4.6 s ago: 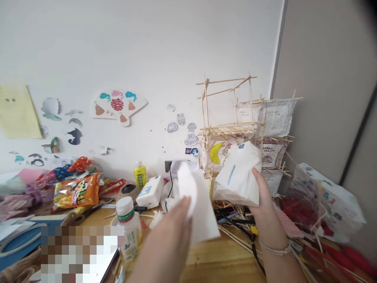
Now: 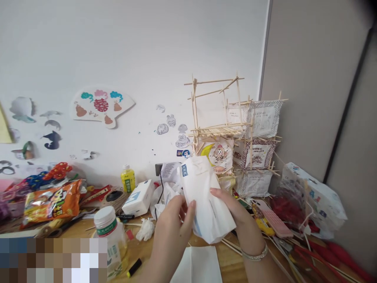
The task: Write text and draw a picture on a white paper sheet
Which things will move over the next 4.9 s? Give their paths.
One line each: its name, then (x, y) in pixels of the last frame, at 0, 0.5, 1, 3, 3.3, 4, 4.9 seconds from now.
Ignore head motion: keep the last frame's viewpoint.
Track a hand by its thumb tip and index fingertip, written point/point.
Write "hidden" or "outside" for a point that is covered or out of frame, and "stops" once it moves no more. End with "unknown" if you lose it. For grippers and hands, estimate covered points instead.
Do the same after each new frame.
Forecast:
white and blue soft tissue pack: (207, 198) (218, 190) (244, 179) (171, 229) (164, 190) (160, 193) (160, 193)
white tissue sheet: hidden (184, 202) (221, 263) (189, 273) (189, 273) (189, 273) (191, 247)
left hand: (193, 202)/(189, 216) (163, 204)/(170, 208) (189, 238)/(192, 252) (166, 237)/(156, 225) (167, 190)/(162, 184) (187, 259)/(186, 239) unknown
right hand: (209, 188)/(201, 184) (225, 186)/(217, 180) (256, 197)/(253, 174) (187, 241)/(181, 234) (180, 279)/(172, 266) (194, 263)/(184, 248) (211, 216)/(207, 219)

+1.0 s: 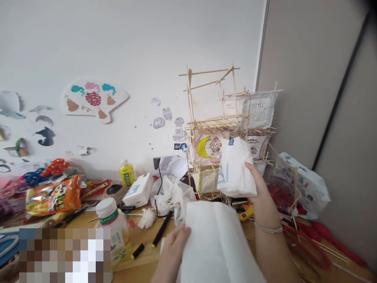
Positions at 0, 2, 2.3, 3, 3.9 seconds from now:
white and blue soft tissue pack: (237, 169) (169, 217) (162, 183) (158, 185) (158, 185)
white tissue sheet: (215, 244) (187, 255) (187, 255) (187, 255) (188, 232)
left hand: (186, 224)/(189, 236) (165, 224)/(155, 215) (164, 182)/(159, 177) (185, 243)/(184, 226) unknown
right hand: (247, 185)/(246, 165) (185, 227)/(179, 221) (179, 260)/(171, 250) (192, 246)/(182, 234) (206, 204)/(203, 208)

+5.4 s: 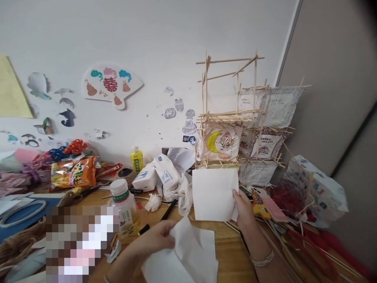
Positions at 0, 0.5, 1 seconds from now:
white tissue sheet: (216, 194) (184, 252) (185, 258)
right hand: (232, 189)/(229, 187) (193, 228)/(190, 231) (190, 237)/(188, 233)

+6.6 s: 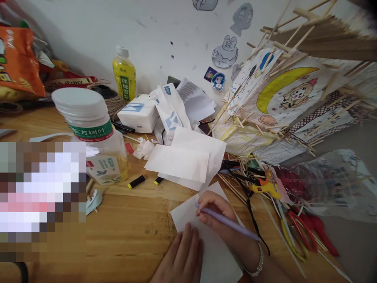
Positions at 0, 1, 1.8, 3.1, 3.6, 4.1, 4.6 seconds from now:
right hand: (202, 215)/(203, 213) (195, 216)/(207, 226) stops

